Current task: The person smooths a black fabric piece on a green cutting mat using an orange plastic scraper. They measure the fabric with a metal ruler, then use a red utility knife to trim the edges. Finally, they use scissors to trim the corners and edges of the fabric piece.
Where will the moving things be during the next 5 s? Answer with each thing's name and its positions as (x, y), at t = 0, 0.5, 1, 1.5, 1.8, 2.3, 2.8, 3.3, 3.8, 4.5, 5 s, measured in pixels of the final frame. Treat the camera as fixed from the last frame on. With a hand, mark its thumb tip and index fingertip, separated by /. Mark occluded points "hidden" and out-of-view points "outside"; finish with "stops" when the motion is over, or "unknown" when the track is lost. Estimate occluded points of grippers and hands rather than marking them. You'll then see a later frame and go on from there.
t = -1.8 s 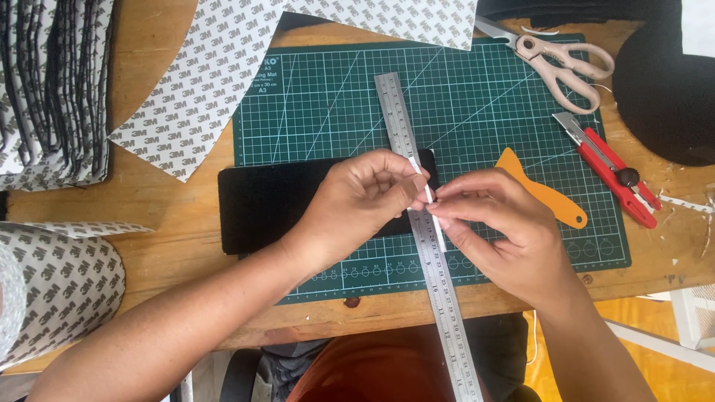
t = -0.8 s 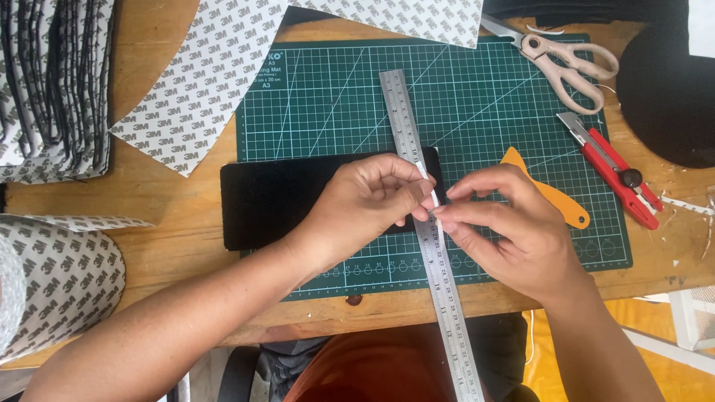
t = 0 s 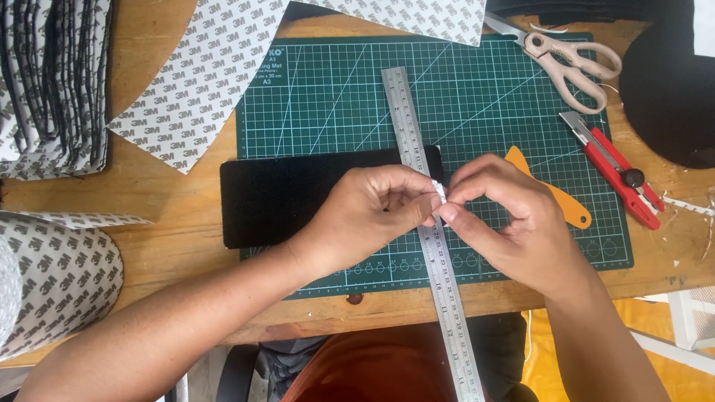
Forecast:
thin white tape offcut strip: (440, 193) (443, 196) (448, 199) (446, 204) (452, 203) (501, 246) hidden hidden hidden hidden hidden
metal ruler: (435, 243) (435, 243) (435, 243) (435, 243) (435, 243) (435, 243) (435, 243) (435, 243) (471, 242) (509, 160) (515, 157)
black fabric piece: (316, 197) (316, 197) (316, 197) (316, 197) (316, 197) (316, 197) (316, 197) (316, 197) (344, 202) (338, 195) (344, 193)
left hand: (438, 202)/(442, 204) (435, 207)/(445, 204) (431, 222)/(444, 220) (435, 183)/(434, 210) (446, 196)/(436, 209) (456, 226)/(461, 247) (445, 214)/(450, 224) (425, 217)/(423, 201) (393, 229)/(388, 190) (390, 234)/(386, 204) (407, 212)/(402, 156)
right hand: (442, 211)/(449, 210) (443, 210)/(446, 212) (444, 213)/(457, 220) (441, 220)/(463, 184) (460, 212)/(466, 200) (524, 253)/(518, 260) unknown

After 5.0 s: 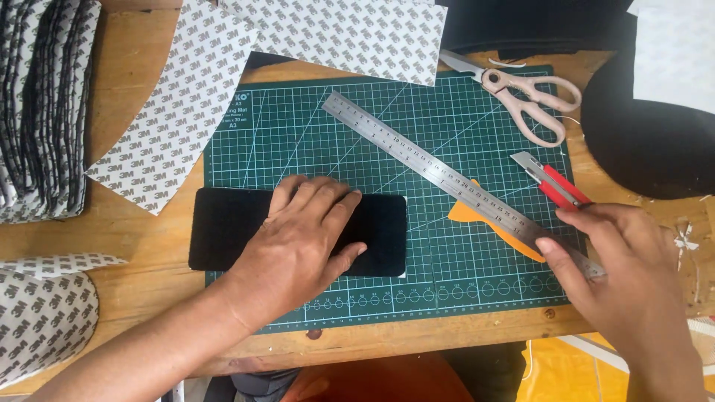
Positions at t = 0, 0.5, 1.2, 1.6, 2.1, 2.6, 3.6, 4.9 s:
black fabric piece: (298, 232) (296, 243) (274, 248) (275, 242) (254, 218) (238, 219) (246, 221) (248, 222)
pale pink scissors: (503, 86) (503, 86) (514, 103) (534, 135) (428, 149) (397, 187) (393, 190) (390, 189)
left hand: (364, 246)/(358, 193) (366, 241)/(368, 206) (368, 228)/(359, 210) (371, 209)/(381, 191) (332, 159)/(341, 162) (333, 163)/(343, 155) (341, 170)/(350, 165) (340, 171)/(350, 170)
right hand: (552, 251)/(567, 214) (542, 145)/(550, 105) (530, 146)/(547, 97) (573, 168)/(555, 139) (450, 211)/(415, 159) (420, 241)/(397, 209) (411, 248)/(395, 213) (409, 245)/(394, 220)

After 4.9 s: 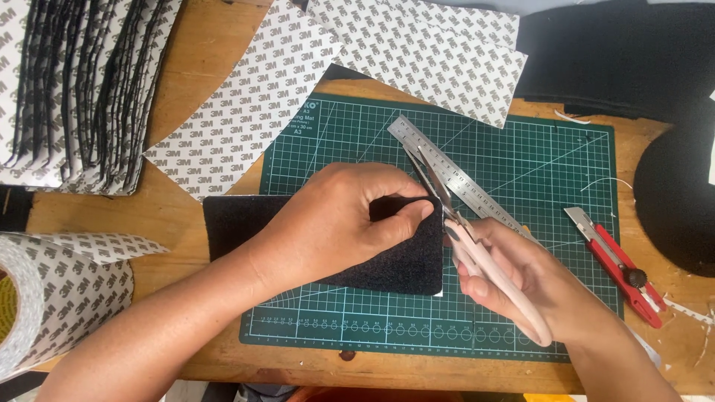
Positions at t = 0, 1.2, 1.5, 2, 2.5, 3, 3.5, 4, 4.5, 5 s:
black fabric piece: (326, 246) (317, 236) (366, 248) (359, 279) (356, 290) stops
pale pink scissors: (461, 232) (485, 209) (511, 200) (517, 195) (473, 209) (461, 220) (486, 236) (575, 212) (552, 210) (550, 207)
left hand: (427, 211)/(431, 208) (417, 199)/(419, 199) (411, 167)/(410, 177) (393, 178)/(385, 167) (427, 215)/(430, 197) (426, 210)/(419, 218) (421, 214)/(429, 219) (453, 362)/(415, 368) outside outside
right hand: (466, 289)/(449, 258) (488, 260)/(461, 221) (482, 259)/(486, 190) (490, 245)/(502, 182) (475, 230)/(502, 181) (492, 236)/(497, 190) (498, 230)/(524, 200) (524, 223)/(602, 168) (509, 225)/(579, 168) (507, 225)/(573, 168)

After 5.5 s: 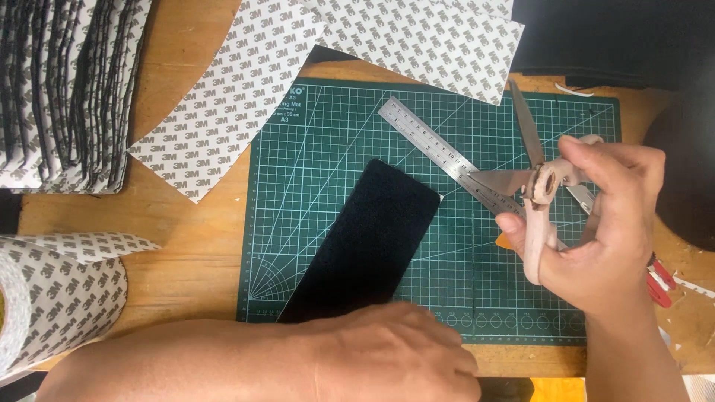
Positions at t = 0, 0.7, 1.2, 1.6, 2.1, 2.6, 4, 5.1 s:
black fabric piece: (354, 268) (354, 283) (365, 283) (389, 285) (391, 287) (427, 284) (460, 244) (401, 277)
pale pink scissors: (543, 185) (530, 181) (521, 183) (492, 198) (487, 192) (517, 174) (543, 156) (486, 211)
left hand: outside/(444, 401) (416, 231)/(431, 173) (403, 196)/(399, 186) (406, 188)/(415, 178) (397, 190)/(415, 173) (402, 185)/(399, 164) (414, 178)/(423, 147) (417, 189)/(430, 173)
right hand: (502, 212)/(570, 143) (496, 214)/(553, 146) (499, 238)/(511, 171) (493, 259)/(470, 189) (481, 249)/(468, 185) (507, 235)/(494, 166) (525, 218)/(510, 154) (499, 273)/(475, 215)

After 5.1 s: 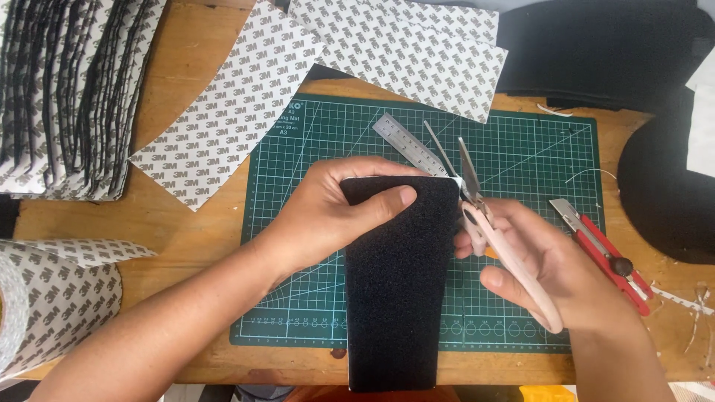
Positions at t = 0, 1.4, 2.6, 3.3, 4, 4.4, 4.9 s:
black fabric piece: (397, 279) (396, 276) (370, 280) (381, 257) (386, 290) stops
pale pink scissors: (476, 218) (474, 215) (472, 223) (490, 196) (462, 206) (453, 213) (511, 184)
left hand: (411, 196)/(423, 181) (411, 192)/(426, 181) (407, 200)/(423, 189) (372, 160)/(370, 138) (419, 231)/(422, 206) (419, 207)/(418, 211) (375, 171)/(372, 203)
right hand: (488, 276)/(465, 222) (479, 270)/(465, 226) (480, 278)/(471, 231) (469, 243)/(493, 179) (467, 219)/(490, 183) (476, 222)/(483, 188) (487, 213)/(539, 159)

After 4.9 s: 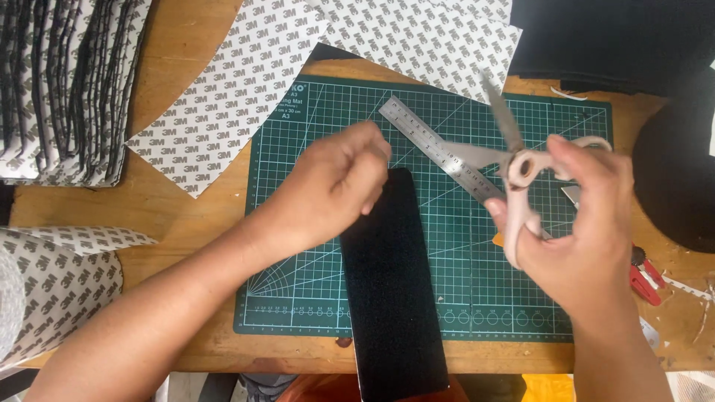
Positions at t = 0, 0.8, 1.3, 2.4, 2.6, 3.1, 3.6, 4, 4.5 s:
black fabric piece: (390, 284) (390, 284) (390, 284) (386, 264) (360, 225) (369, 212) (407, 256) (424, 274) (394, 244)
pale pink scissors: (523, 170) (526, 159) (518, 160) (516, 164) (528, 163) (508, 176) (545, 152) (544, 157) (499, 181)
left hand: (381, 155)/(377, 190) outside outside (427, 391)/(446, 370) (456, 297)/(457, 302) (427, 152)/(425, 143) (418, 148)/(413, 149) (446, 200)/(454, 188) (406, 152)/(410, 142)
right hand: (496, 201)/(554, 143) (500, 194)/(550, 137) (497, 192)/(543, 141) (494, 199)/(543, 144) (498, 209)/(543, 145) (486, 234)/(493, 177) (494, 214)/(517, 154) (497, 216)/(514, 157) (488, 244)/(480, 187)

